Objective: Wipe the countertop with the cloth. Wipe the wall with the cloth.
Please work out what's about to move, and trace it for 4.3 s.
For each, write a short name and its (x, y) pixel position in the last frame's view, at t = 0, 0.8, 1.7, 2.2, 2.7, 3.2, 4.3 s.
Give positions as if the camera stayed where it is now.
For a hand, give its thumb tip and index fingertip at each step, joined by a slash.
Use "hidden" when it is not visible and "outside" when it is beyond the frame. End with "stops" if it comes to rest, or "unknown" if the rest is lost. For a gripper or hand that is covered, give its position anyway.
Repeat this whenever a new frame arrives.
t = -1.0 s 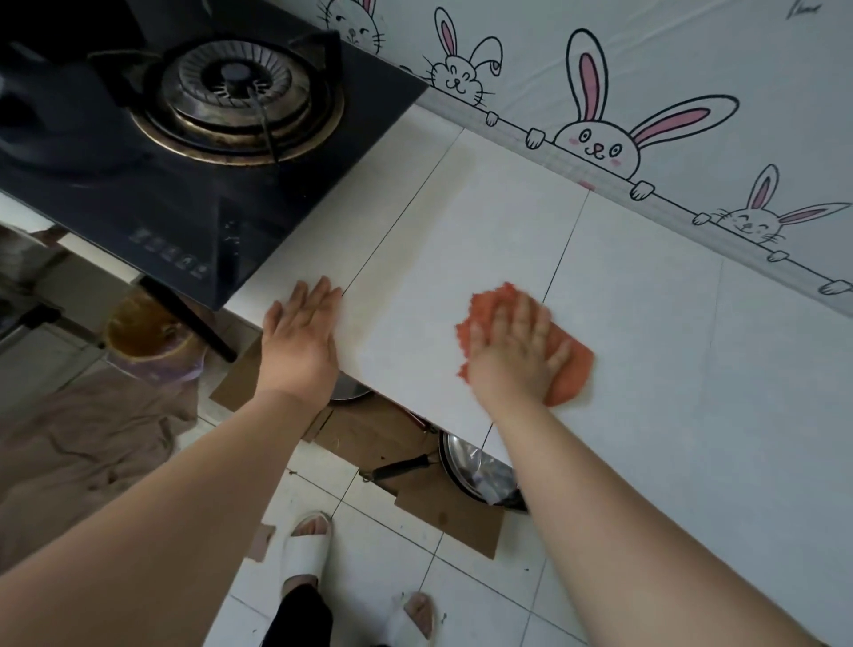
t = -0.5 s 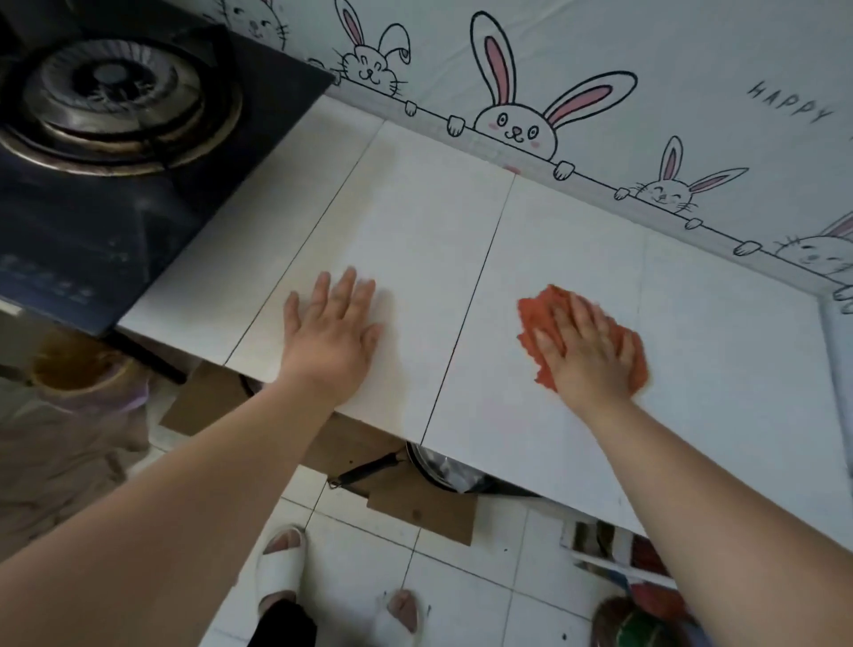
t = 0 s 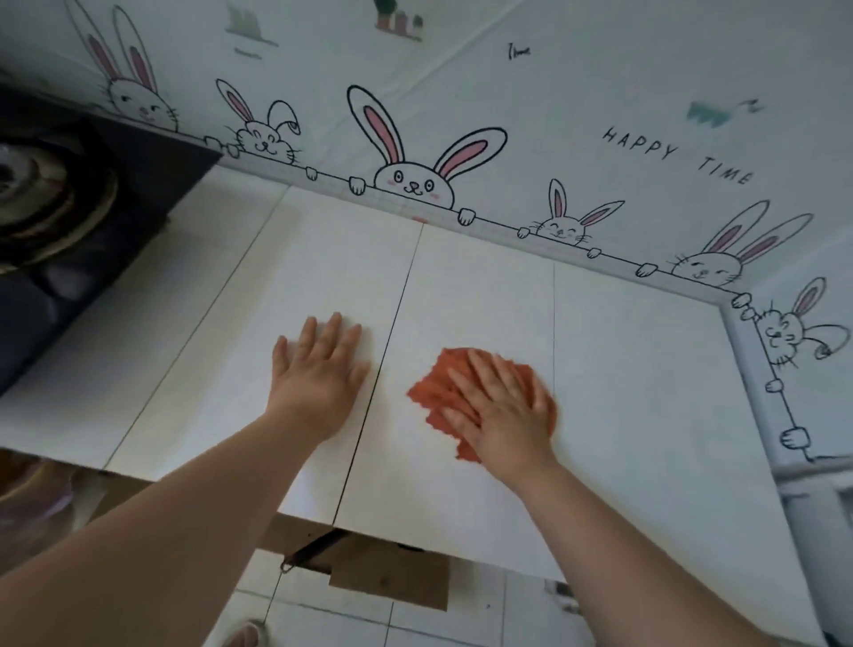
orange cloth: (477, 398) (432, 265) (417, 305) (296, 243) (453, 298) (311, 346) (278, 188)
left hand: (362, 358)/(355, 321) (359, 297)/(351, 262) (269, 253)/(261, 229) (231, 254)/(235, 236) (300, 279)/(302, 254) (296, 277)/(314, 292) (267, 91)/(288, 145)
right hand: (453, 406)/(450, 367) (405, 255)/(417, 231) (390, 308)/(386, 288) (255, 254)/(250, 225) (425, 281)/(443, 257) (342, 308)/(312, 291) (283, 169)/(261, 166)

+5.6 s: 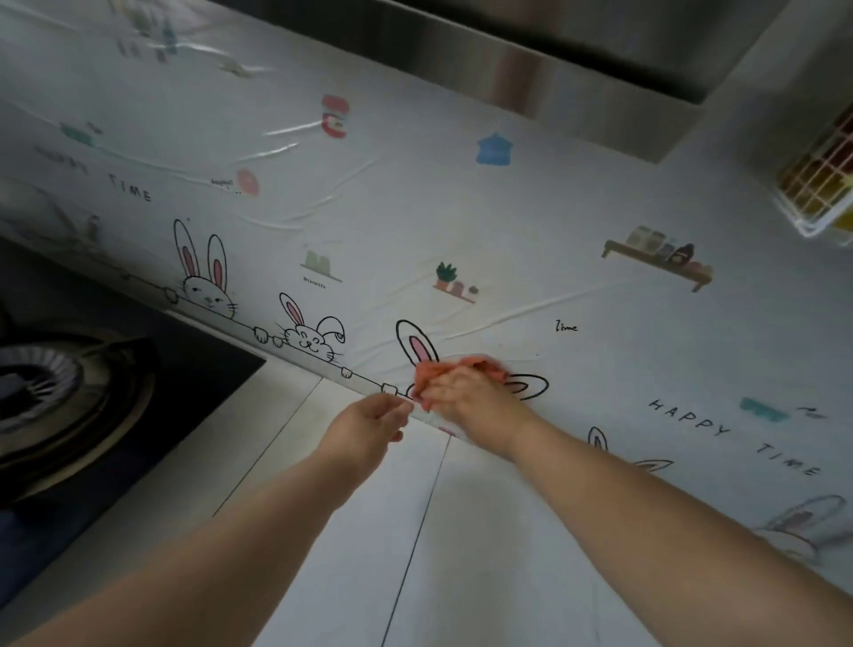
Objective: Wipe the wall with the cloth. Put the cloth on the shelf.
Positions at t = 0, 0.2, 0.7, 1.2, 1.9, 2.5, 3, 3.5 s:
orange cloth: (457, 378) (439, 295) (412, 361) (407, 409) (449, 448) outside hidden hidden
left hand: (408, 403)/(414, 412) (391, 402)/(397, 411) (369, 408)/(380, 409) (345, 424)/(355, 421) (437, 504)/(412, 416) (480, 550)/(627, 565) unknown
right hand: (445, 403)/(430, 402) (448, 311)/(422, 310) (414, 376)/(406, 370) (432, 394)/(425, 379) (488, 357)/(459, 259) outside/(791, 577) unknown

